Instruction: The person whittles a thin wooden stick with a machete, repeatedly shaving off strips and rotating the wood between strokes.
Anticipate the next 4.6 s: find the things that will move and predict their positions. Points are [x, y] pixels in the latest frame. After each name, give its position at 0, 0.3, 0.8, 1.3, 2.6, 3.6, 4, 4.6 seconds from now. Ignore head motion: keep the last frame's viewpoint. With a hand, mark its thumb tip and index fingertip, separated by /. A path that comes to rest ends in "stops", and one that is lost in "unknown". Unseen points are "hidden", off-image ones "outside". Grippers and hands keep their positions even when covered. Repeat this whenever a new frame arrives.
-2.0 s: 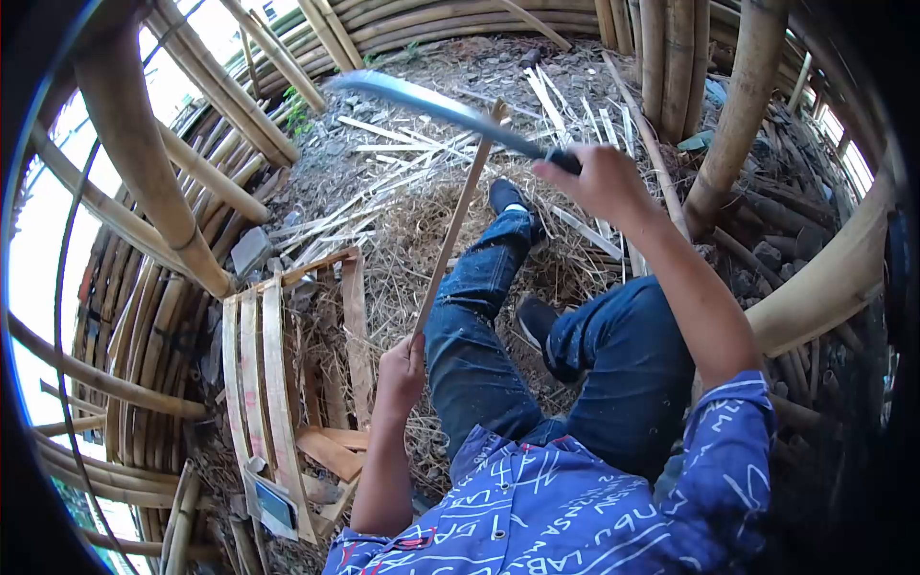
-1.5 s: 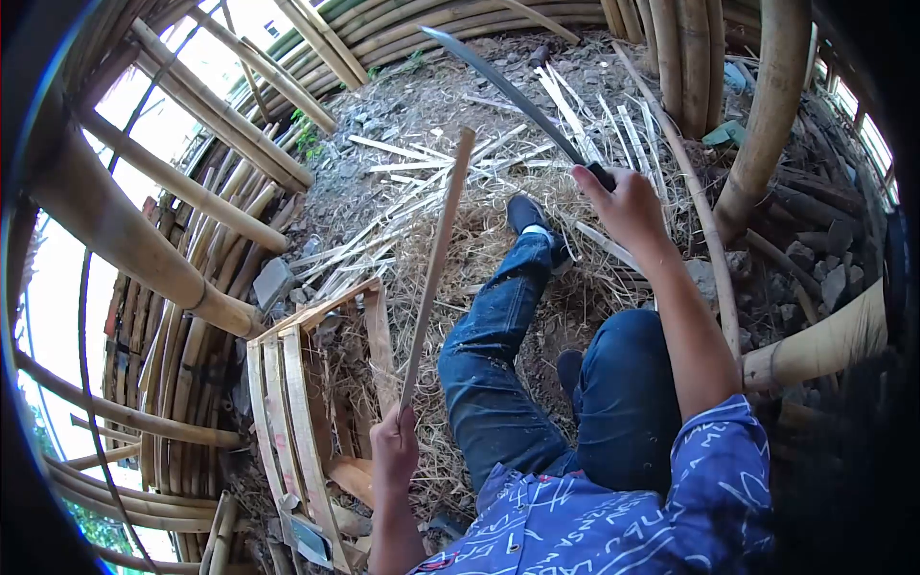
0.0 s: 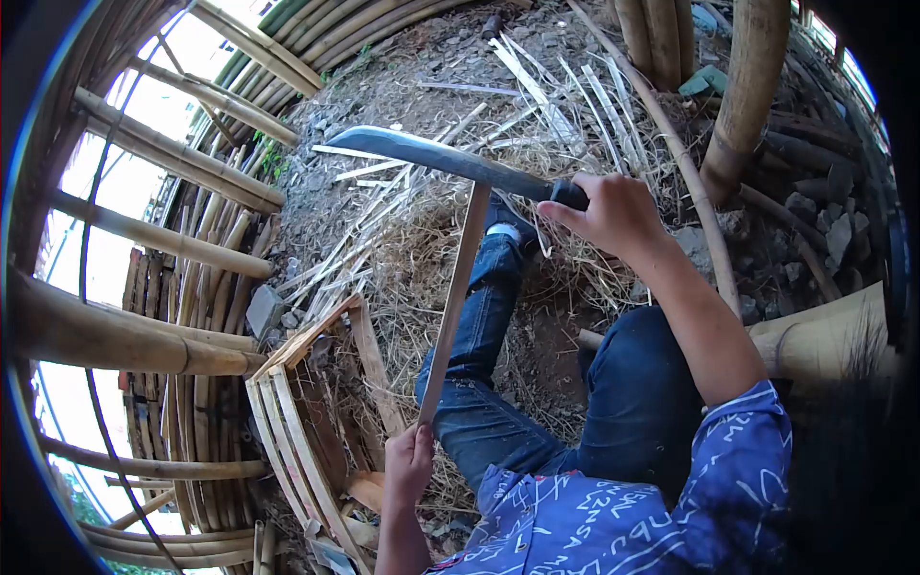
machete with dark handle: [474, 167] [494, 164] [451, 180] [480, 291] [471, 282] [539, 141] [549, 120] [481, 312]
thin flat bamboo stick: [450, 316] [455, 315] [441, 318] [488, 269] [503, 300] [465, 318] [444, 291] [493, 282]
left hand: [423, 420]/[429, 442] [429, 422]/[433, 447] [441, 371]/[450, 401] [476, 359]/[483, 387] [486, 359]/[488, 376] [464, 410]/[460, 417] [464, 371]/[462, 391] [496, 336]/[489, 356]
right hand: [540, 209]/[575, 192] [555, 200]/[595, 194] [545, 236]/[573, 225] [538, 300]/[579, 262] [539, 293]/[572, 262] [596, 192]/[630, 218] [597, 181]/[619, 213] [542, 315]/[575, 277]

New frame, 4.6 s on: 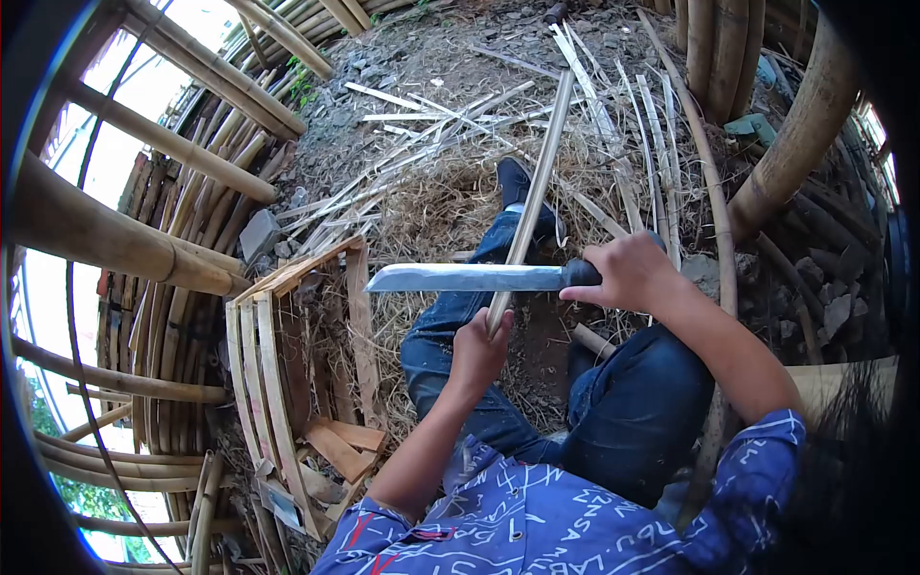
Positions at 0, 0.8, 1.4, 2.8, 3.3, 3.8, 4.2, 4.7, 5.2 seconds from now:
machete with dark handle: [503, 277] [506, 284] [531, 265] [512, 281] [555, 216] [633, 135] [564, 121] [499, 289] [510, 288]
thin flat bamboo stick: [517, 252] [514, 255] [471, 298] [495, 307] [487, 311] [433, 297] [462, 291] [549, 264] [539, 261]
left hand: [509, 306]/[495, 326] [489, 325]/[479, 347] [443, 366]/[433, 381] [458, 382]/[443, 393] [438, 398]/[426, 411] [416, 391]/[412, 402] [464, 331]/[469, 338] [527, 318]/[527, 336] [501, 345]/[505, 364]
right hand: [566, 295]/[603, 267] [580, 295]/[608, 252] [596, 279]/[634, 251] [588, 296]/[627, 263] [623, 250]/[660, 243] [670, 204]/[687, 230] [643, 220]/[660, 231] [564, 307]/[608, 274] [583, 304]/[624, 269]

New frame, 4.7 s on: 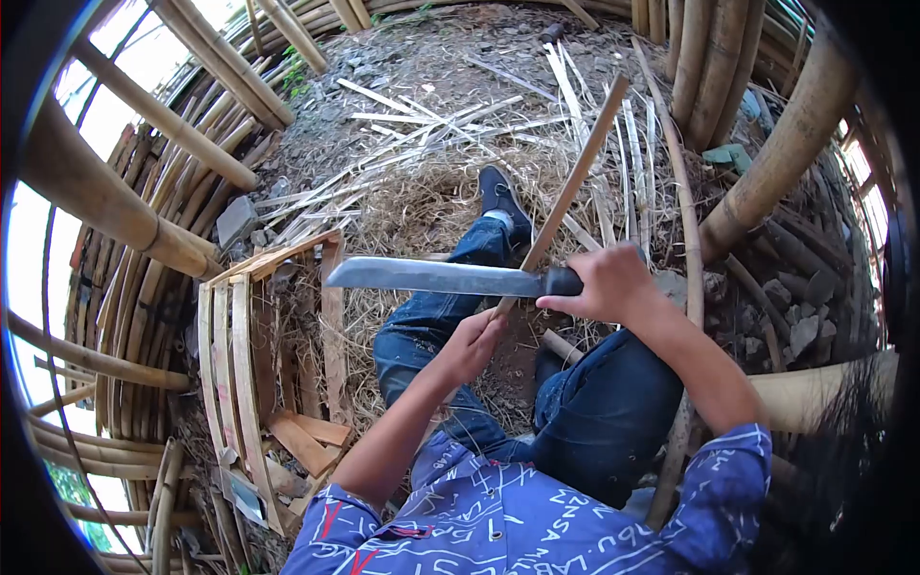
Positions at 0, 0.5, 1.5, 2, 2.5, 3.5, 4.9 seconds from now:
machete with dark handle: [482, 280] [492, 280] [586, 162] [547, 162] [511, 213] [508, 268] [461, 232]
thin flat bamboo stick: [529, 262] [520, 259] [452, 277] [467, 305] [433, 274] [491, 300] [472, 289]
left hand: [505, 311]/[504, 329] [479, 335]/[481, 355] [420, 342]/[427, 362] [460, 347]/[463, 351] [437, 314]/[431, 317] [476, 336]/[467, 343] [464, 312]/[452, 321]
right hand: [542, 300]/[584, 273] [560, 298]/[599, 270] [630, 224]/[652, 244] [615, 240]/[635, 244] [593, 264]/[625, 250] [566, 286]/[603, 265] [544, 283]/[578, 269]

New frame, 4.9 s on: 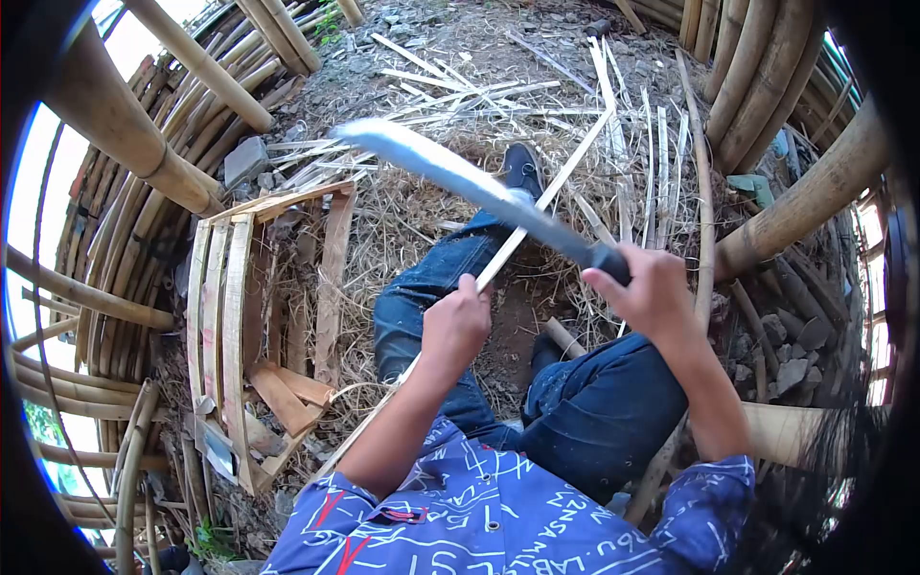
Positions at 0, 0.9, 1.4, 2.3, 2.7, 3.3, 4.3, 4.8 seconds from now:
machete with dark handle: [503, 201] [644, 184] [641, 153] [584, 147] [522, 253] [541, 237] [529, 264] [549, 248]
thin flat bamboo stick: [496, 263] [415, 252] [480, 259] [470, 266] [518, 283] [519, 273] [549, 247] [562, 234]
left hand: [484, 286]/[469, 293] [397, 348]/[387, 360] [463, 323]/[458, 332] [458, 294]/[457, 315] [511, 300]/[508, 321] [490, 307]/[483, 332] [511, 290]/[499, 310] [513, 288]/[497, 306]
right hand: [584, 270]/[614, 263] [668, 232]/[680, 260] [673, 228]/[679, 260] [646, 250]/[658, 254] [583, 287]/[622, 272] [606, 273]/[643, 256] [579, 295]/[623, 274] [605, 282]/[646, 264]

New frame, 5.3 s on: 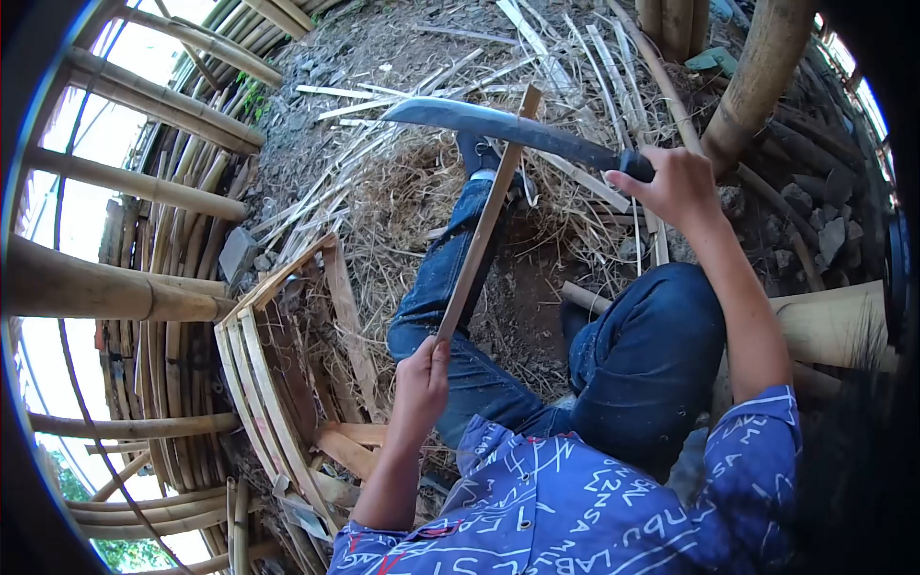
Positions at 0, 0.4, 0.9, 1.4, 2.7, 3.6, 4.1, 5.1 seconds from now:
machete with dark handle: [539, 135] [491, 218] [536, 155] [486, 205] [580, 81] [562, 48] [556, 34] [436, 215]
thin flat bamboo stick: [474, 254] [493, 259] [481, 276] [502, 286] [450, 262] [449, 305] [438, 256] [479, 260]
left hand: [442, 337]/[443, 357] [461, 333]/[459, 341] [443, 367]/[442, 376] [453, 374]/[451, 382] [447, 305]/[454, 324] [429, 363]/[433, 368] [426, 319]/[435, 351] [465, 302]/[476, 313]
right hand: [609, 174]/[647, 169] [574, 235]/[613, 206] [603, 184]/[642, 171] [571, 219]/[607, 186] [606, 174]/[624, 183] [613, 121]/[641, 128] [619, 135]/[639, 164] [554, 249]/[598, 205]

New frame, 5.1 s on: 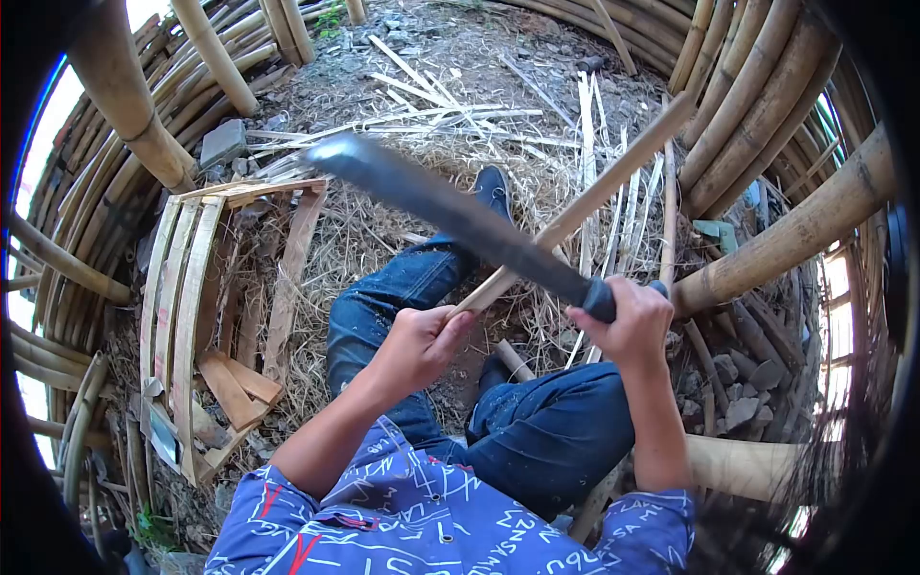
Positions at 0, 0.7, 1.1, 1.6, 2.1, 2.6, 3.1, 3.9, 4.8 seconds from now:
machete with dark handle: [482, 230] [655, 156] [714, 206] [504, 225] [543, 202] [632, 186] [489, 262] [524, 237] [632, 192]
thin flat bamboo stick: [496, 285] [492, 253] [491, 251] [516, 266] [518, 275] [500, 295] [496, 291] [499, 281] [453, 254]
left hand: [469, 312]/[466, 326] [438, 308]/[423, 334] [456, 303]/[441, 321] [492, 293]/[473, 319] [471, 324]/[464, 337] [440, 344]/[434, 351] [467, 321]/[457, 330] [451, 322]/[439, 331] [409, 308]/[397, 324]
right hand: [561, 308]/[605, 294] [660, 261]/[658, 279] [700, 258]/[665, 278] [567, 297]/[600, 283] [592, 280]/[624, 278] [640, 261]/[652, 274] [551, 313]/[589, 297] [585, 298]/[621, 284] [645, 262]/[649, 280]

